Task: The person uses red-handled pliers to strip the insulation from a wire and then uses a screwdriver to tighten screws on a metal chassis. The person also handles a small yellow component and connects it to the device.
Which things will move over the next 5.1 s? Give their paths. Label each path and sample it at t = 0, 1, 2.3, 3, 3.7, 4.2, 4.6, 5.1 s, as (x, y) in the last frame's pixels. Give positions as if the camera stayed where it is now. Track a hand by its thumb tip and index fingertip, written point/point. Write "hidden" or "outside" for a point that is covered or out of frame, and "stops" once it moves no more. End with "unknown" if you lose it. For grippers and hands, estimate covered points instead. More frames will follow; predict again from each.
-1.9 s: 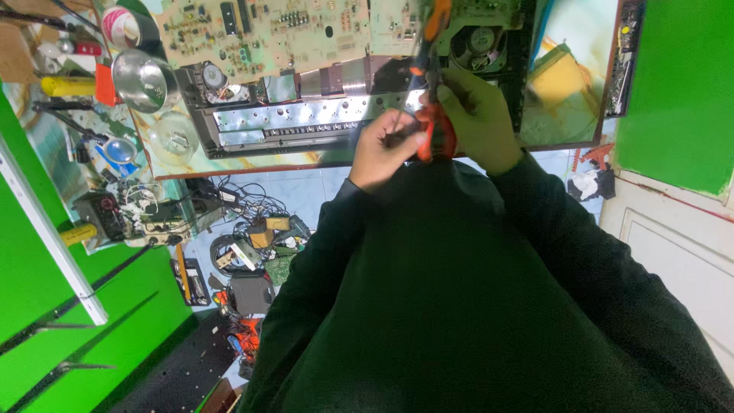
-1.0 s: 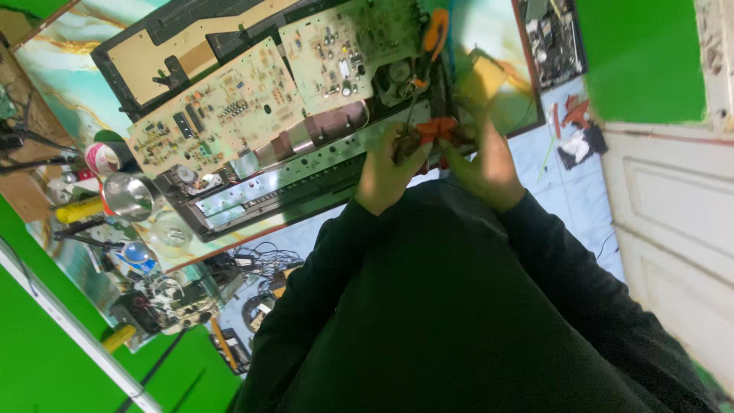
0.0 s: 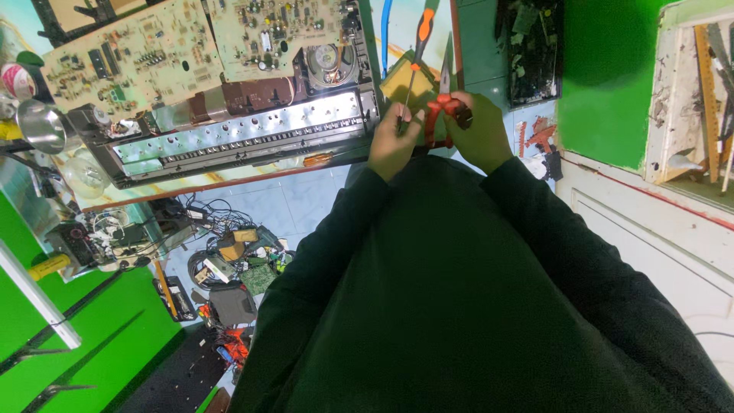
red-handled needle-nose pliers: (444, 104) (429, 92) (443, 78) (439, 84) (327, 131) (190, 208) (152, 208) (132, 176)
long screwdriver with orange and black handle: (415, 67) (417, 48) (425, 55) (415, 44) (415, 44) hidden hidden hidden
left hand: (421, 115)/(406, 123) (410, 104)/(422, 109) (428, 112)/(424, 102) (423, 102)/(415, 93) (330, 163)/(334, 149) (200, 225)/(212, 220) (159, 224)/(173, 224) (134, 194)/(140, 187)
right hand: (445, 116)/(446, 97) (430, 122)/(438, 70) (426, 88)/(443, 71) (437, 84)/(440, 79) (343, 134)/(343, 114) (197, 212)/(193, 195) (159, 211)/(160, 199) (135, 173)/(136, 161)

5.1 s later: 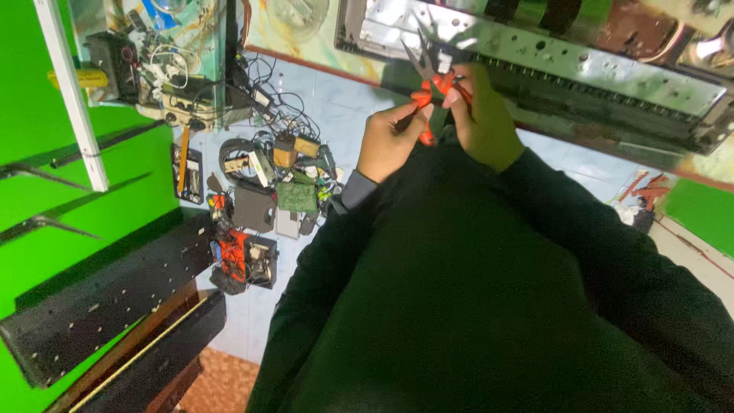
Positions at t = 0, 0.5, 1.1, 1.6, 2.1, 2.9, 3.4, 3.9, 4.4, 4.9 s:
red-handled needle-nose pliers: (435, 89) (411, 61) (411, 59) (405, 56) (406, 56) (410, 57) (410, 62) (407, 61) (409, 64) (415, 59)
left hand: (427, 113)/(426, 105) (400, 77)/(403, 95) (398, 80)/(404, 74) (397, 73)/(397, 81) (396, 64)/(396, 84) (400, 74)/(397, 91) (391, 95)/(407, 84) (398, 79)/(400, 90) (400, 79)/(398, 97) (399, 35)/(411, 11)
right hand: (451, 90)/(451, 73) (425, 64)/(423, 58) (414, 67)/(417, 52) (410, 66)/(418, 53) (374, 91)/(418, 66) (380, 83)/(415, 66) (379, 80)/(420, 43) (380, 81)/(423, 50) (382, 79)/(415, 59) (395, 80)/(426, 64)

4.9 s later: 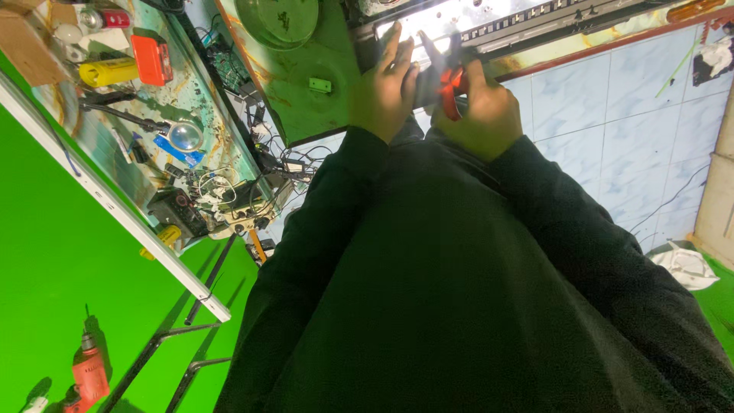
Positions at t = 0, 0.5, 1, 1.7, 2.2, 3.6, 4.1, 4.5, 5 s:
left hand: (413, 66)/(412, 38) (421, 76)/(413, 66) (427, 92)/(434, 83) (432, 93)/(430, 97) (432, 92)/(424, 103) (436, 92)/(432, 106) (434, 91)/(427, 113) (431, 95)/(432, 98) (432, 98)/(434, 82)
right hand: (439, 108)/(461, 77) (433, 107)/(456, 74) (453, 89)/(455, 74) (451, 89)/(454, 68) (434, 97)/(448, 71) (430, 111)/(451, 73) (431, 110)/(450, 85) (425, 115)/(448, 88) (424, 117)/(447, 83)

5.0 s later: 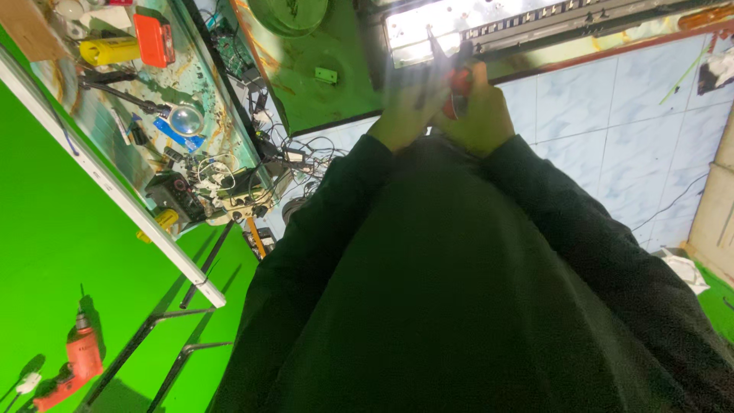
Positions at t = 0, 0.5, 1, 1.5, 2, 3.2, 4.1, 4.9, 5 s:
red-handled needle-nose pliers: (453, 77) (453, 75) (456, 70) (451, 75) (454, 86) (439, 68) (421, 67) (459, 38) (479, 18)
left hand: (445, 95)/(447, 78) (442, 95)/(443, 89) (447, 94)/(447, 85) (432, 116)/(446, 87) (446, 96)/(452, 96) (410, 99)/(409, 91) (379, 66)/(370, 27) (449, 76)/(447, 25) (467, 65)/(451, 13)
right hand: (435, 113)/(461, 80) (431, 111)/(459, 76) (443, 106)/(464, 81) (440, 108)/(462, 82) (441, 108)/(448, 88) (438, 99)/(447, 51) (404, 88)/(422, 58) (475, 58)/outside (490, 65)/(523, 5)

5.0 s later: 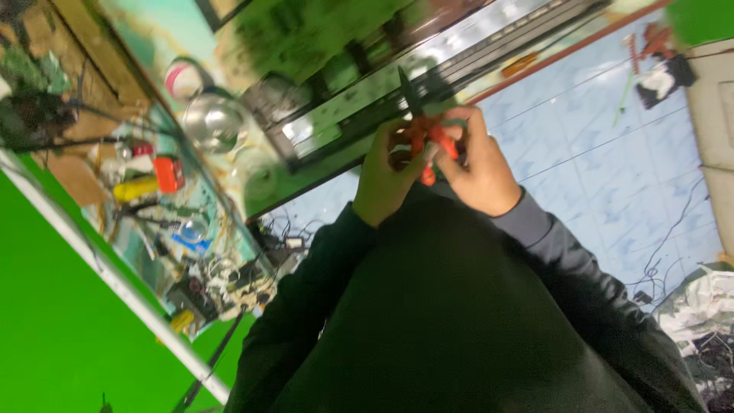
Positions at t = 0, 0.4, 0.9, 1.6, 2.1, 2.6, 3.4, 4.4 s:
red-handled needle-nose pliers: (425, 127) (500, 88) (613, 11) outside (662, 1) outside outside outside
long screwdriver with orange and black handle: hidden hidden outside outside outside outside outside (632, 7)
left hand: (428, 155)/(410, 127) (508, 105)/(495, 87) (626, 12)/(611, 2) outside (690, 1)/outside outside outside (495, 70)/(489, 71)
right hand: (440, 153)/(449, 116) (543, 114)/(552, 69) (660, 15)/outside outside outside outside outside (517, 62)/(509, 57)

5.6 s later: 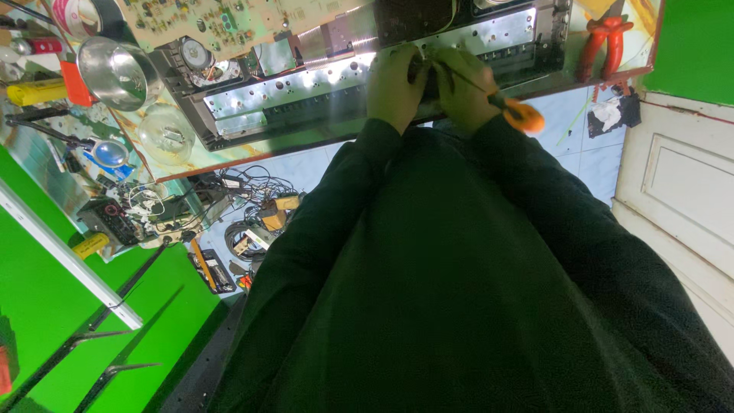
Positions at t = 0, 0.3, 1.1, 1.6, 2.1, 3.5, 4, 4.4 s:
long screwdriver with orange and black handle: (495, 99) (457, 82) (463, 79) (471, 85) (478, 76) (542, 118) (543, 109) (505, 51)
left hand: (424, 68)/(416, 54) (419, 70)/(416, 52) (452, 89)/(457, 59) (451, 90)/(456, 77) (460, 79)/(461, 62) (443, 66)/(421, 69) (439, 67)/(422, 67) (424, 77)/(422, 68)
right hand: (442, 71)/(439, 59) (439, 80)/(436, 52) (510, 77)/(508, 43) (486, 101)/(472, 71) (489, 87)/(474, 67) (457, 76)/(459, 72) (460, 78)/(459, 69) (445, 56)/(445, 56)

